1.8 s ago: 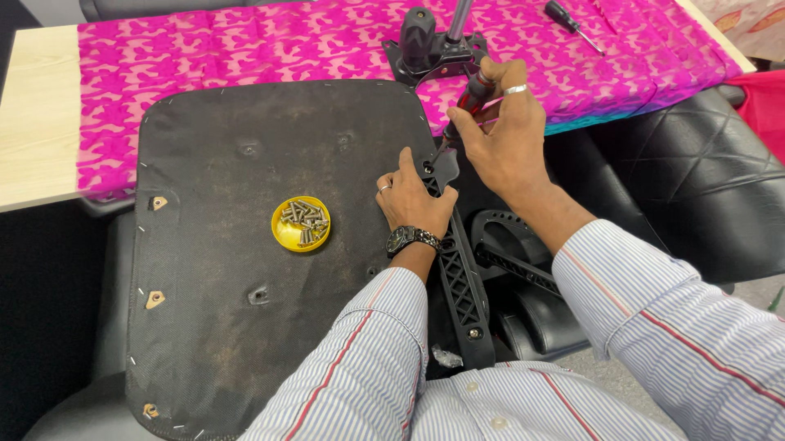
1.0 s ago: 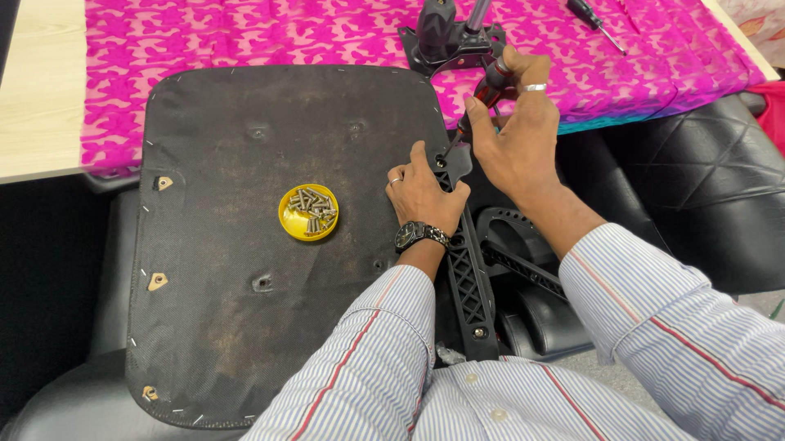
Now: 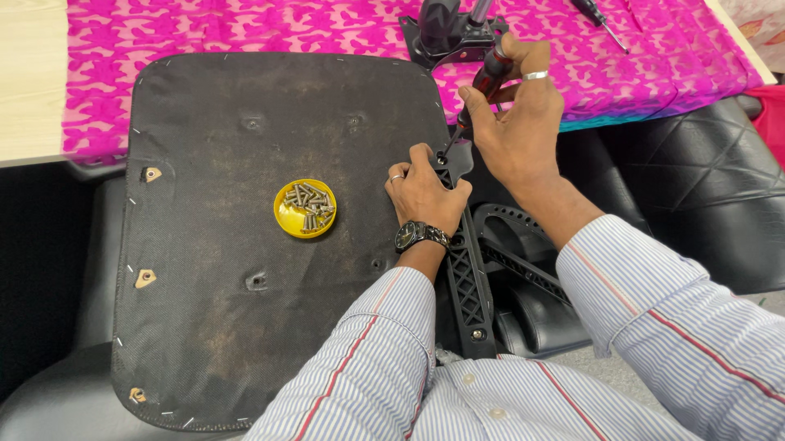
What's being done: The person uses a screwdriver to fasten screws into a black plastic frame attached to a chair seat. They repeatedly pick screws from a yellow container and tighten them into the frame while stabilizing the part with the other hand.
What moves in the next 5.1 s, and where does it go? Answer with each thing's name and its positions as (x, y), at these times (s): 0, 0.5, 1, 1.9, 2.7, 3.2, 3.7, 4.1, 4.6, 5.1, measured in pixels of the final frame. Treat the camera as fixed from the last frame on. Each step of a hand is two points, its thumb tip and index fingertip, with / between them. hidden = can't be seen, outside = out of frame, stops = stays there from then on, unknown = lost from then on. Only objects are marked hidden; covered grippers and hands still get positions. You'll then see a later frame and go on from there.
red and black screwdriver: (478, 94) (491, 92) (556, 267) (547, 315) (537, 297) (539, 296) (541, 299) (544, 293) (551, 243) (588, 232)
silver screw: hidden hidden hidden hidden hidden hidden hidden (311, 175) (420, 184) (527, 205)
left hand: (463, 188)/(429, 154) (461, 186)/(427, 153) (434, 167)/(415, 162) (296, 196)/(292, 186) (281, 202)/(281, 186) (327, 212)/(320, 197) (331, 194)/(301, 186) (307, 168)/(291, 179) (417, 171)/(419, 189) (520, 197)/(520, 208)
right hand: (466, 87)/(504, 48) (477, 80)/(523, 47) (517, 218)/(535, 212) (508, 267)/(517, 272) (498, 255)/(509, 260) (499, 255)/(510, 260) (498, 256)/(511, 261) (503, 248)/(513, 254) (487, 240)/(504, 206) (527, 218)/(532, 205)

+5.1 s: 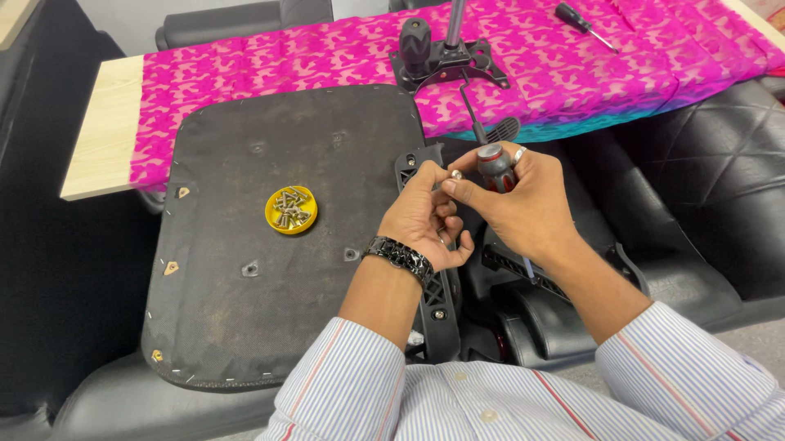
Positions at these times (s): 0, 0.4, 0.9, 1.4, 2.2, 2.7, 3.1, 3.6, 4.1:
red and black screwdriver: (505, 190) (543, 199) (562, 266) (531, 246) (516, 220) (508, 215) (503, 209) (484, 159) (458, 163)
silver screw: (455, 175) (492, 178) (494, 230) (405, 235) (420, 229) (432, 233) stops
left hand: (451, 170)/(455, 180) (477, 191)/(478, 195) (494, 242)/(481, 213) (409, 236)/(396, 232) (422, 229)/(421, 217) (439, 237)/(432, 227) stops
right hand: (450, 183)/(457, 173) (483, 181)/(495, 176) (511, 224)/(511, 222) (543, 217)/(551, 191) (524, 189)/(548, 181) (516, 185)/(543, 179) (509, 179)/(537, 171) (474, 154)/(526, 112) (440, 169)/(472, 113)

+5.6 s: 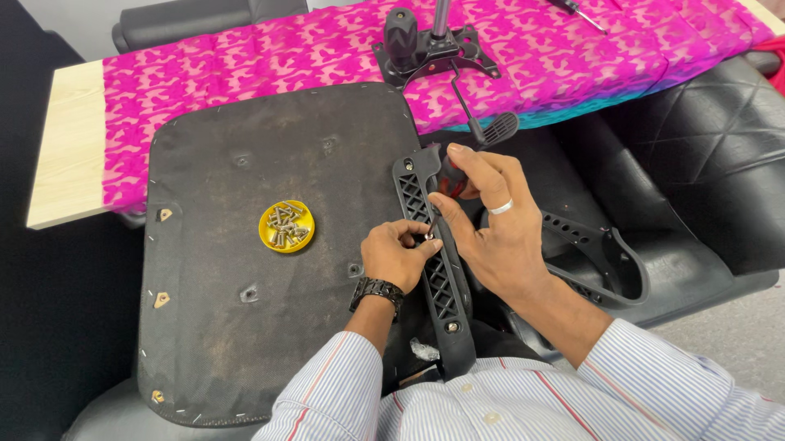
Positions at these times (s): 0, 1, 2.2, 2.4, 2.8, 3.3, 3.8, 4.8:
red and black screwdriver: (449, 181) (434, 174) (438, 172) (439, 174) (438, 173) (446, 172) (443, 174) (450, 170)
right hand: (436, 198)/(455, 145) (429, 191)/(439, 139) (433, 180)/(444, 127) (427, 185)/(446, 135) (422, 186)/(440, 137) (439, 176)/(454, 126) (442, 179)/(454, 128) (447, 174)/(466, 130)

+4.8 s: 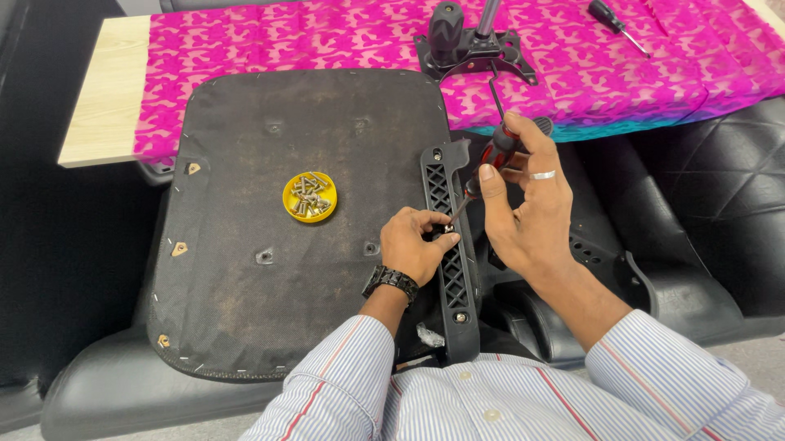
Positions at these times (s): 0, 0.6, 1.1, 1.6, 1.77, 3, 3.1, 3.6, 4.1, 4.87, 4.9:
red and black screwdriver: (488, 160) (478, 160) (487, 159) (487, 162) (486, 164) (479, 165) (480, 164) (481, 166) (477, 162) (472, 167) (472, 167)
right hand: (484, 165)/(512, 121) (468, 168)/(493, 119) (475, 160)/(504, 122) (482, 171)/(503, 123) (469, 171)/(496, 122) (461, 175)/(489, 127) (472, 168)/(491, 120) (475, 174)/(497, 129) (466, 173)/(487, 125) (474, 154)/(482, 121) (474, 155)/(481, 122)

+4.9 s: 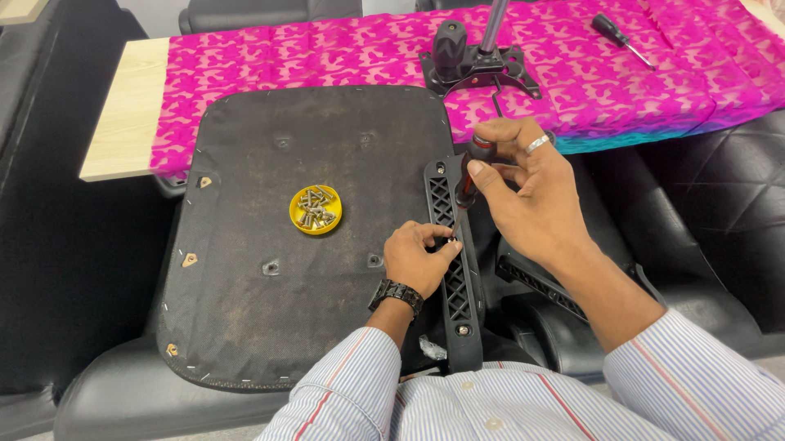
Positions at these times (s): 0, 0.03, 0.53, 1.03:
right hand: (471, 165)/(479, 133) (472, 166)/(477, 134) (473, 169)/(485, 138) (474, 170)/(495, 135)

